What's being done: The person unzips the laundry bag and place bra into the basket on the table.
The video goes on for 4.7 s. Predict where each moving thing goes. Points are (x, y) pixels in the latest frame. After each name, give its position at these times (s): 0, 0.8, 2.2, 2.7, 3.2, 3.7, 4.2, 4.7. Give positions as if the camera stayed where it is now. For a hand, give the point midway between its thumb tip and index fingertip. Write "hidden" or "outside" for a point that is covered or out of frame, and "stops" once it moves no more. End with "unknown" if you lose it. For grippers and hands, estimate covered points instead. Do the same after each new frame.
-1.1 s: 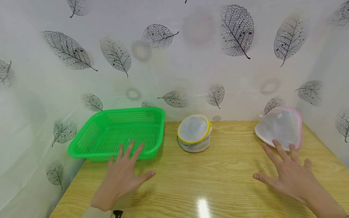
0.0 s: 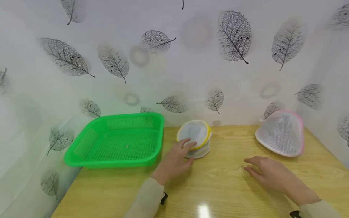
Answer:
round white mesh laundry bag with yellow zipper: (194, 138) (195, 142) (203, 157) stops
left hand: (195, 151) (200, 154) (211, 162) stops
right hand: (245, 166) (238, 163) (218, 148) (219, 149) (220, 150) (222, 152) (223, 153) (224, 153)

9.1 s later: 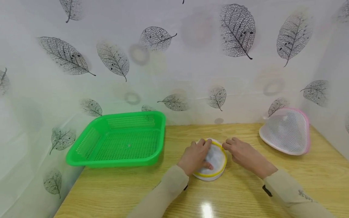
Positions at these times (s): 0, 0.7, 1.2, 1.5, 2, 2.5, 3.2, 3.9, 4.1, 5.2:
right hand: (231, 151) (231, 152) (231, 152) (231, 152) (233, 153) (233, 154) (235, 156) (235, 157) (235, 158) (232, 156)

